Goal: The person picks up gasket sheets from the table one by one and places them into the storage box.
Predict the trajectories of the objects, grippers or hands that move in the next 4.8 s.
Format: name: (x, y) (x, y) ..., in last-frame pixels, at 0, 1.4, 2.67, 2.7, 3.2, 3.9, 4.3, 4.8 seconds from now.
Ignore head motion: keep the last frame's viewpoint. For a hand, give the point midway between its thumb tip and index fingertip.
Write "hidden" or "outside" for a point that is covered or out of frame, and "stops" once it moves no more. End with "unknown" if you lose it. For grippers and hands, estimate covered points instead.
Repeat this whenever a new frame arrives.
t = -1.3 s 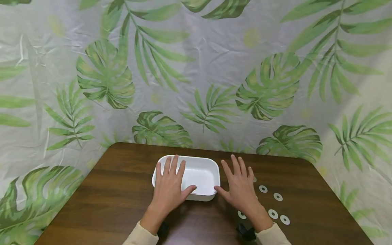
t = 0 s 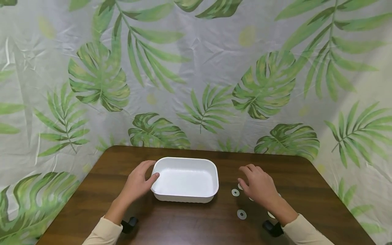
right hand: (241, 174) (273, 182) (277, 194) stops

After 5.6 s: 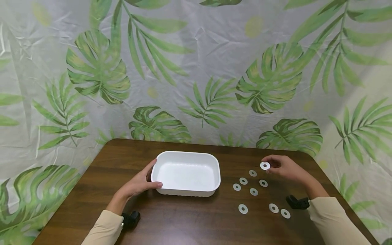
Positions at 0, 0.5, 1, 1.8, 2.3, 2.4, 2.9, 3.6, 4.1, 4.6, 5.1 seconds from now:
round silver gasket: (265, 165) (253, 159) (238, 155) (214, 153) (201, 152) (200, 152) (194, 154) (187, 160) (187, 167) (186, 180) (186, 180)
right hand: (265, 166) (254, 159) (238, 155) (215, 154) (203, 153) (201, 153) (196, 154) (189, 161) (189, 162) (200, 160) (220, 159)

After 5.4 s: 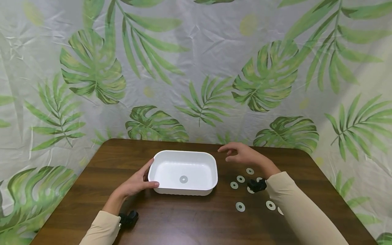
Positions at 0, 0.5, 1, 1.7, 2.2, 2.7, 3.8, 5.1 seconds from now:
round silver gasket: (250, 171) (250, 171) (250, 171) (251, 171) (251, 172) (251, 172) (251, 172) (238, 159)
right hand: (225, 155) (245, 160) (251, 169) (252, 171) (253, 172) (253, 172) (252, 173) (238, 159)

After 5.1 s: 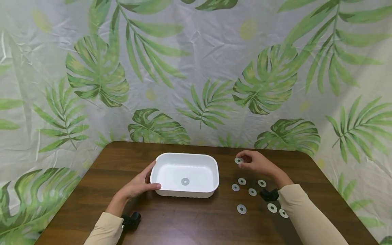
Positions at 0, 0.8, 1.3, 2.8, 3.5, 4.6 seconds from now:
round silver gasket: (239, 161) (214, 158) (199, 161) (197, 185) stops
right hand: (239, 161) (215, 158) (200, 162) (199, 162) (221, 163) (257, 170)

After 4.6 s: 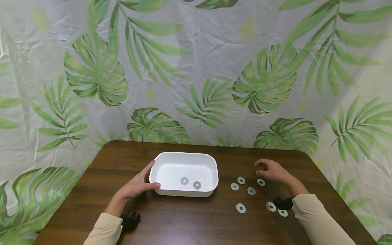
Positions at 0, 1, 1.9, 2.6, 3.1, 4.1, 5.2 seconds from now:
round silver gasket: (261, 182) (261, 182) (260, 183) (260, 181) (259, 182) (248, 173) (218, 160)
right hand: (256, 169) (261, 178) (262, 183) (261, 181) (260, 182) (248, 174) (219, 160)

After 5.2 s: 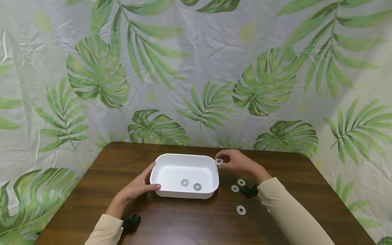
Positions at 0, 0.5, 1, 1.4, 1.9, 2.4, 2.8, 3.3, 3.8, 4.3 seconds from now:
round silver gasket: (219, 161) (206, 160) (197, 158) (198, 160) (197, 173) stops
right hand: (220, 162) (206, 160) (197, 159) (198, 160) (203, 156) (216, 161) (230, 164) (243, 175) (242, 181) (243, 182)

